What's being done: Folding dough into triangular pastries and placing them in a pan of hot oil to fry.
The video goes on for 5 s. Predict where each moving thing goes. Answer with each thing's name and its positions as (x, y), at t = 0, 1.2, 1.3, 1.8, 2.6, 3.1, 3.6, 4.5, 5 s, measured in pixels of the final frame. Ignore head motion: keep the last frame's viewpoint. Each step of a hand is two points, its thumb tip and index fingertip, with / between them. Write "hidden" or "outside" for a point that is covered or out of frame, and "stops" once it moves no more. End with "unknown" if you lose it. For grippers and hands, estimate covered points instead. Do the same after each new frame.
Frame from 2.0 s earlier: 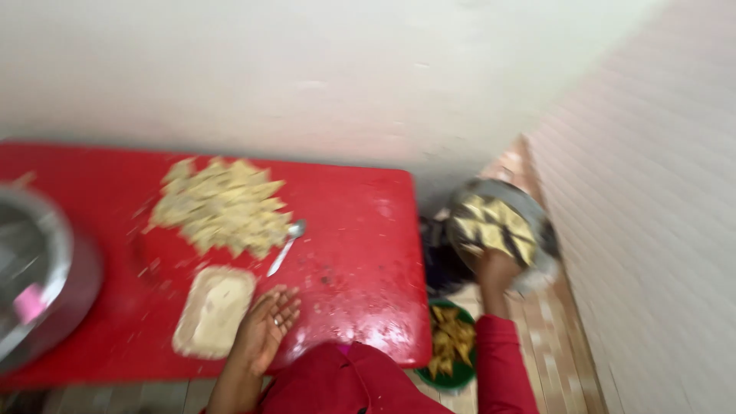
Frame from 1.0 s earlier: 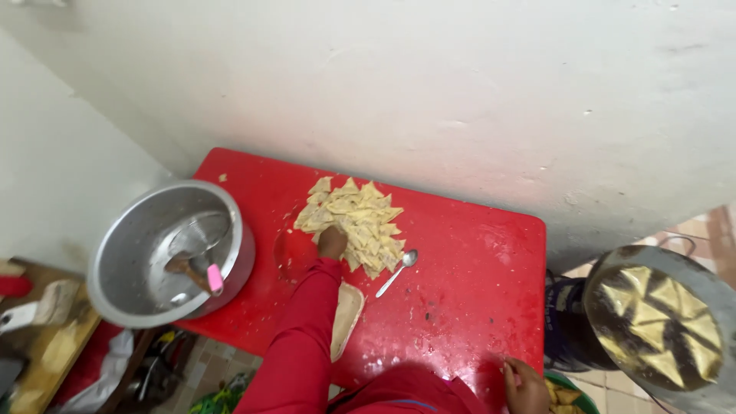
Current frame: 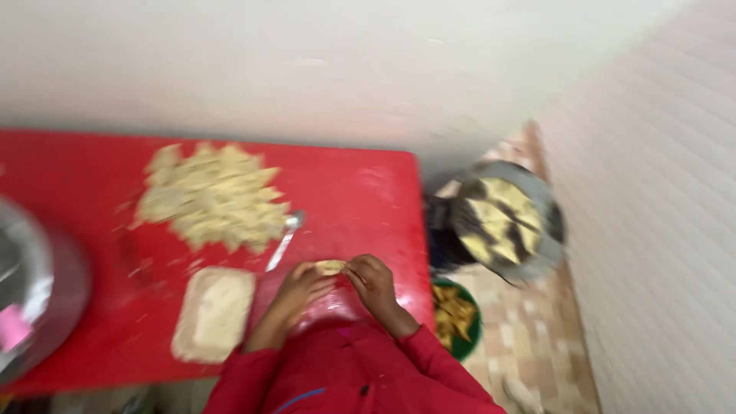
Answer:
triangular dough pastry: hidden hidden hidden (230, 239) (180, 394) (193, 357) (194, 340) (167, 370) (184, 345)
left hand: (320, 270)/(320, 265) (222, 209)/(213, 203) (225, 210)/(220, 205) (223, 244)/(215, 242) (178, 402)/(173, 393) (191, 355)/(191, 347) (190, 340)/(190, 328) (158, 378)/(159, 370) (188, 343)/(187, 337)
right hand: (346, 271)/(347, 266) (387, 284)/(385, 278) (395, 282)/(393, 276) (381, 280)/(380, 272) (232, 305)/(238, 302) (228, 338)/(195, 351) (232, 324)/(204, 345) (237, 319)/(236, 317) (216, 344)/(191, 355)

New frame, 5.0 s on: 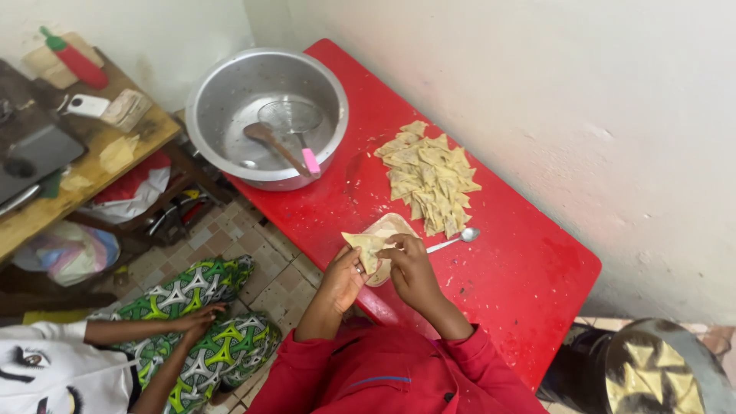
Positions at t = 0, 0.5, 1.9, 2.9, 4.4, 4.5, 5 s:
triangular dough pastry: (367, 247) (394, 246) (636, 350) hidden hidden hidden hidden
left hand: (360, 249)/(360, 244) (391, 245)/(391, 239) (387, 218)/(390, 214) (447, 211)/(449, 217) (420, 201)/(420, 201) (424, 204)/(422, 201) (463, 273)/(464, 265)
right hand: (395, 264)/(379, 256) (437, 267)/(425, 254) (613, 348)/(613, 353) (496, 312)/(508, 304) (505, 325)/(506, 322) (505, 328)/(508, 326) (481, 296)/(491, 287)

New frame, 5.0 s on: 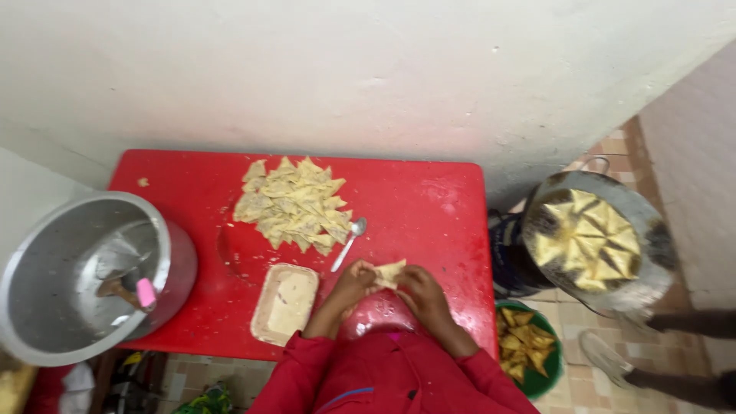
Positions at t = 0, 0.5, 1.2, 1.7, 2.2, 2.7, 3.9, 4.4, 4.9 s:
triangular dough pastry: (389, 273) (544, 248) hidden hidden hidden hidden hidden hidden hidden
triangular dough pastry: hidden hidden hidden (346, 223) (354, 207) (401, 269) hidden hidden hidden
triangular dough pastry: hidden hidden hidden hidden hidden (336, 229) (337, 223) (401, 258) (574, 259)
left hand: (374, 276)/(373, 266) (357, 276)/(356, 273) (341, 215)/(340, 213) (334, 218)/(336, 216) (341, 210)/(346, 214) (393, 270)/(395, 266) (341, 230)/(334, 227) (388, 258)/(387, 250) (375, 266)/(376, 265)
right hand: (394, 289)/(396, 276) (548, 260)/(551, 262) (443, 294)/(443, 291) (449, 289)/(445, 282) (435, 286)/(432, 279) (414, 268)/(415, 264) (452, 287)/(451, 283) (406, 276)/(405, 272) (556, 272)/(555, 273)

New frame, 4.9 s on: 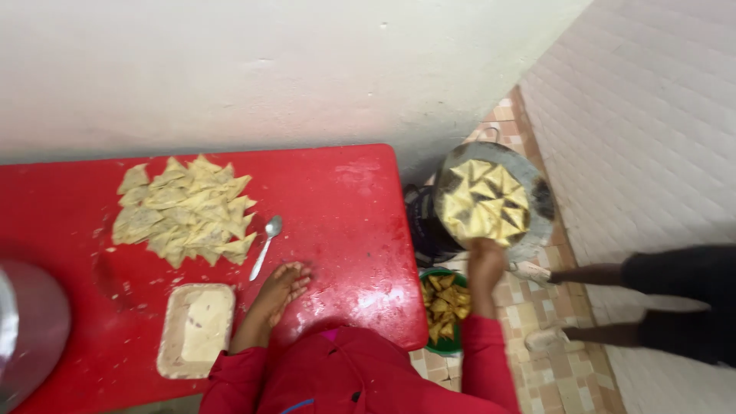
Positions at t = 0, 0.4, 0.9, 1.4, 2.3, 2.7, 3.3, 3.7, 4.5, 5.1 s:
triangular dough pastry: hidden hidden hidden (323, 261) (471, 208) hidden hidden hidden hidden hidden
triangular dough pastry: hidden hidden hidden hidden hidden hidden (302, 250) (373, 253) hidden hidden
left hand: (299, 266)/(301, 263) (181, 250)/(181, 253) (209, 237)/(204, 234) (310, 270)/(308, 258) (275, 266)/(279, 265) (218, 233)/(219, 234) (306, 261)/(290, 249) (352, 275)/(349, 259) (204, 258)/(208, 263) (220, 218)/(218, 204)
right hand: (469, 240)/(468, 240) (484, 242)/(485, 236) (392, 270)/(391, 265) (332, 284)/(335, 261) (452, 182)/(450, 181) (404, 256)/(404, 267) (360, 274)/(362, 262) (395, 257)/(387, 252) (448, 229)/(444, 234) (407, 266)/(406, 258)

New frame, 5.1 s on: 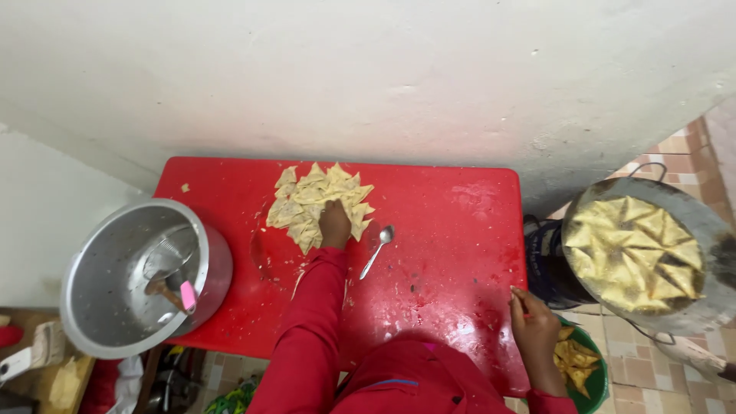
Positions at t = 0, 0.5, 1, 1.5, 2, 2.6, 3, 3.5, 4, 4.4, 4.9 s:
triangular dough pastry: hidden (431, 253) (574, 285) (627, 302) (611, 294) hidden hidden hidden hidden hidden hidden
triangular dough pastry: hidden hidden hidden hidden hidden hidden hidden (425, 255) (472, 291) (618, 279) (577, 255)
left hand: (338, 216)/(338, 204) (419, 253)/(418, 240) (458, 283)/(458, 277) (431, 286)/(433, 282) (420, 287)/(423, 282) (337, 236)/(338, 249) (319, 208)/(317, 202) (422, 254)/(425, 246) (468, 297)/(467, 286) (424, 282)/(426, 276) (414, 283)/(416, 279)
right hand: (511, 297)/(512, 288) (469, 288)/(473, 276) (581, 292)/(583, 283) (644, 301)/(647, 305) (675, 301)/(670, 300) (637, 304)/(633, 303) (499, 330)/(494, 323) (480, 288)/(479, 279) (482, 299)/(483, 293) (611, 281)/(614, 279) (589, 266)/(582, 262)

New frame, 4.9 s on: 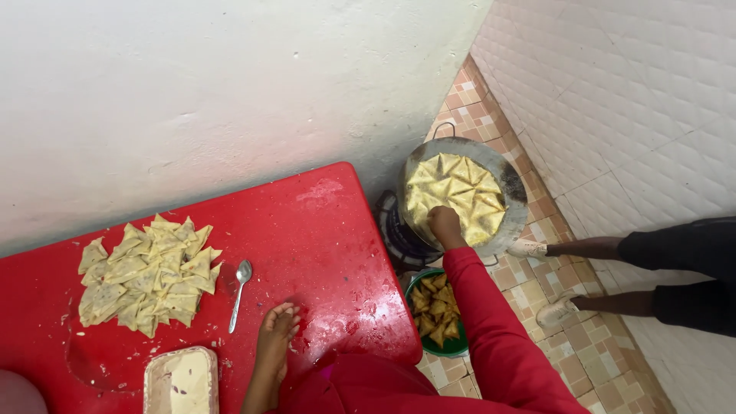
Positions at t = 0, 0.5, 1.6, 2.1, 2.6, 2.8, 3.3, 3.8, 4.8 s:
wire skimmer with pink handle: outside outside outside outside outside (78, 351) (454, 234) (477, 229) (459, 228)
left hand: (288, 310)/(291, 304) (269, 307)/(271, 299) outside unknown
right hand: (436, 220)/(431, 219) (426, 266)/(421, 266) (283, 352)/(280, 342) (302, 353)/(299, 343) (250, 389)/(248, 372) outside/(209, 385) (456, 297)/(453, 282) (488, 283)/(495, 270) (466, 283)/(473, 269)

